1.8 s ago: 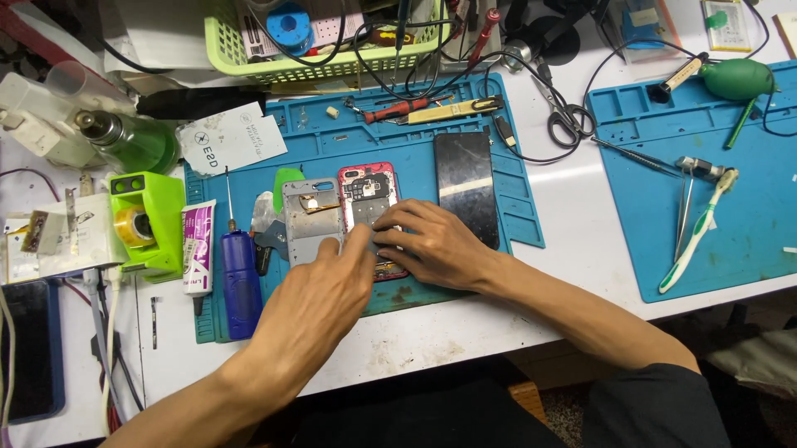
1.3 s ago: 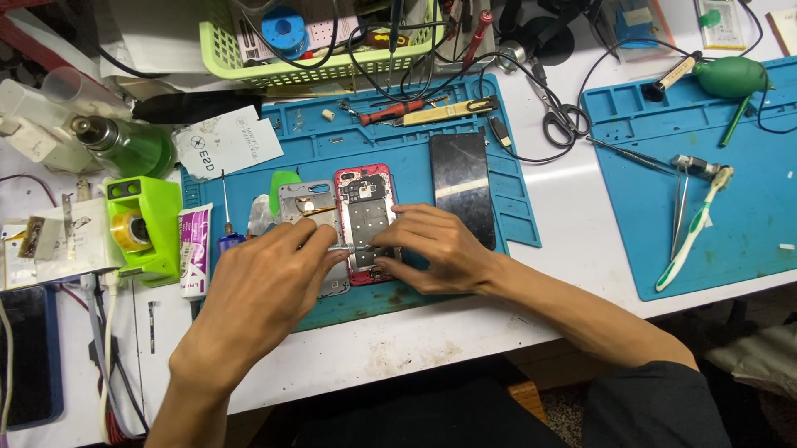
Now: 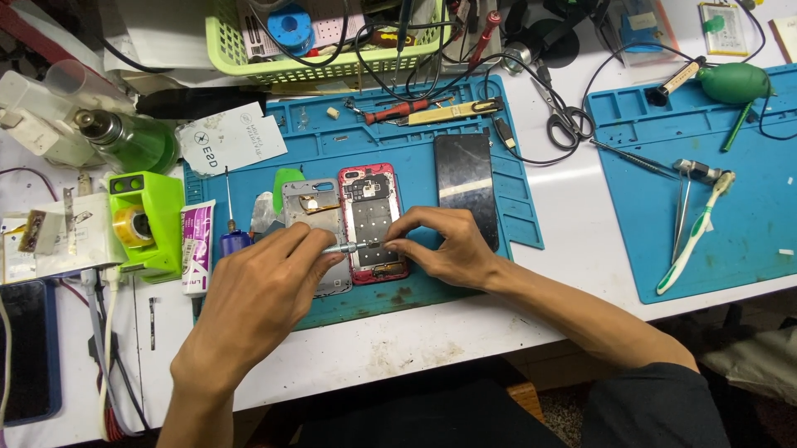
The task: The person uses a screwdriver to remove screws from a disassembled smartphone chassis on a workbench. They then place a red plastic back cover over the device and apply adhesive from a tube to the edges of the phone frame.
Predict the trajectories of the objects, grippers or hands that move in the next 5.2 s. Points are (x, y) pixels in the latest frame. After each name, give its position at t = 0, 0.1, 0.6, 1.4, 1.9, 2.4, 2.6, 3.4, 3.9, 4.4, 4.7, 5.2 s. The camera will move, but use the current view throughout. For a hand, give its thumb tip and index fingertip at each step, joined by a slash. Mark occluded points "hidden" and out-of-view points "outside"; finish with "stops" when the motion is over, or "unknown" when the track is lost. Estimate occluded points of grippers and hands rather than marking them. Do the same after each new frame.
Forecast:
silver precision screwdriver: (341, 249) (342, 249) (349, 270) (365, 252) (371, 242) (364, 244) (361, 245) (348, 249) (349, 249) (343, 248) (344, 245) (344, 242)
left hand: (337, 259)/(324, 249) (337, 260)/(327, 248) (344, 282)/(322, 282) (308, 291)/(369, 260) (320, 289)/(353, 264) (345, 273)/(358, 273) (347, 269)/(354, 264) (342, 262)/(335, 249) (338, 259)/(337, 246) (344, 259)/(331, 247) (341, 257)/(326, 248) (338, 256)/(330, 242)
right hand: (388, 248)/(388, 237) (389, 250)/(387, 237) (378, 268)/(367, 238) (385, 242)/(376, 234) (384, 240)/(377, 235) (384, 241)/(383, 237) (385, 240)/(380, 237) (383, 255)/(380, 247) (382, 249)/(382, 239) (387, 238)/(382, 232) (388, 243)/(385, 234) (392, 237)/(388, 228)

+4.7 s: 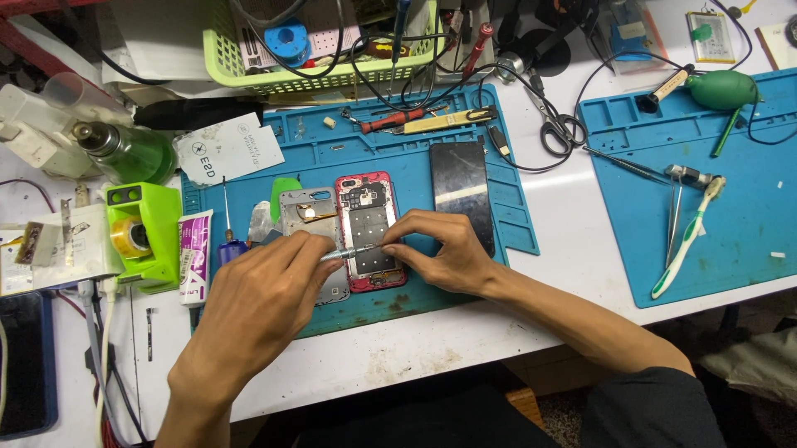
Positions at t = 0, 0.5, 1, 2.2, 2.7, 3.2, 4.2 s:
left hand: (339, 265)/(323, 256) (335, 265)/(327, 251) (336, 269)/(326, 261) (336, 274)/(350, 273) (351, 265)/(357, 262) (356, 283)/(392, 262) (349, 264)/(362, 260)

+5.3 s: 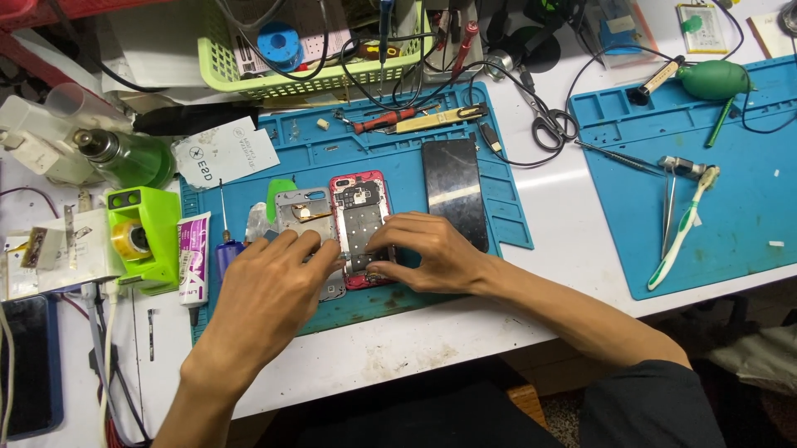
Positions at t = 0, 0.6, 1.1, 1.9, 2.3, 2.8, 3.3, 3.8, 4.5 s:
left hand: (317, 264)/(334, 255) (312, 269)/(343, 251) (335, 260)/(321, 248) (344, 269)/(347, 269) (353, 260)/(369, 266) (364, 261)/(375, 252) (376, 255)/(374, 250) (370, 250)/(378, 248) (385, 248)/(374, 246)
right hand: (373, 264)/(365, 255) (375, 250)/(363, 250) (379, 244)/(376, 235) (387, 226)/(373, 210) (387, 228)/(377, 223) (387, 230)/(381, 225) (401, 233)/(382, 222) (389, 234)/(379, 218) (392, 232)/(379, 221)

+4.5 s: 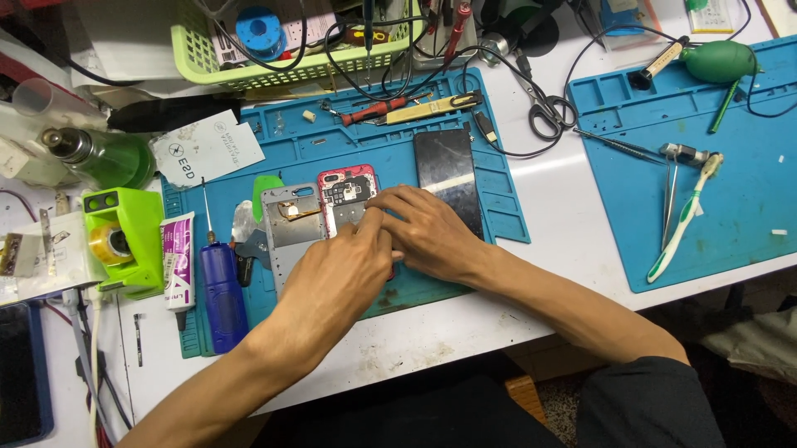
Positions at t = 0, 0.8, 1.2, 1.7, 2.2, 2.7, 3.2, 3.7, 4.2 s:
left hand: (376, 247)/(365, 245) (371, 250)/(374, 247) (358, 253)/(372, 247) (351, 257)/(372, 250) (346, 263)/(370, 252) (370, 258)/(376, 246) (368, 251)/(368, 246) (357, 252)/(369, 250) (353, 260)/(374, 249)

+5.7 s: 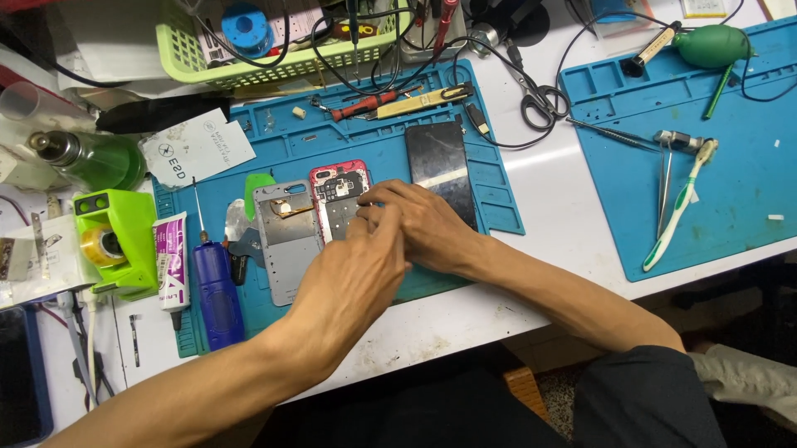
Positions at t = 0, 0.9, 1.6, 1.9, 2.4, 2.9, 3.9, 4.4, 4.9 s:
silver precision screwdriver: hidden hidden hidden hidden hidden hidden (236, 179) (212, 178) (212, 178)
red phone back cover with gray inside: (289, 241) (289, 241) (289, 241) (289, 241) (289, 241) (289, 241) (289, 241) (289, 241) (345, 232)
left hand: (402, 255)/(373, 235) (373, 241)/(371, 229) (385, 248)/(388, 247) (387, 246)/(394, 228) (387, 256)/(386, 255) (369, 255)/(368, 253) (245, 187)/(237, 169) (249, 204)/(243, 169) (328, 181)/(333, 165)
right hand: (370, 229)/(365, 220) (374, 222)/(365, 209) (369, 224)/(363, 210) (371, 223)/(361, 209) (368, 227)/(366, 215) (369, 233)/(366, 216) (370, 220)/(362, 215) (365, 220)/(355, 208) (334, 285)/(342, 204)

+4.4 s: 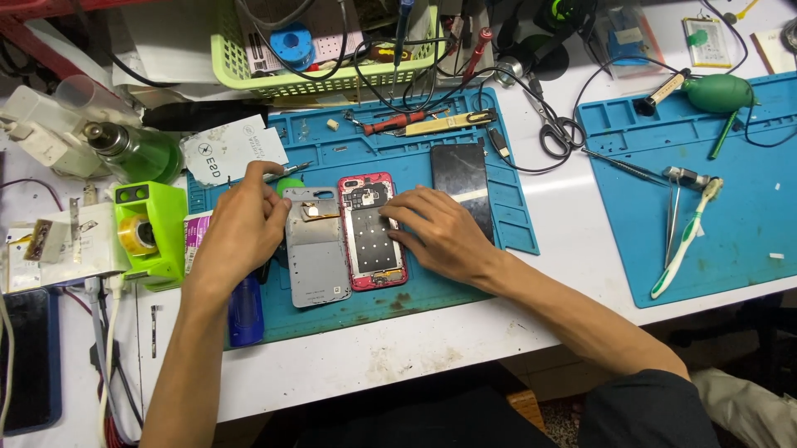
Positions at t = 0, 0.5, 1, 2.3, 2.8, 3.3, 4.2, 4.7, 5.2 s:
red phone back cover with gray inside: (316, 246) (377, 237) (396, 229) (391, 205) (391, 216) (390, 214) (395, 220) stops
left hand: (284, 206)/(281, 172) (370, 187)/(377, 173) (339, 182)/(355, 152) (347, 193)/(361, 188) (345, 197)/(354, 198) (344, 201)/(357, 194) (343, 199)/(349, 193) stops
right hand: (390, 229)/(383, 217) (366, 286)/(376, 212) (411, 243)/(386, 223) (399, 224)/(403, 151) (411, 205)/(410, 160) (372, 238)/(354, 200) (365, 238)/(357, 210) stops

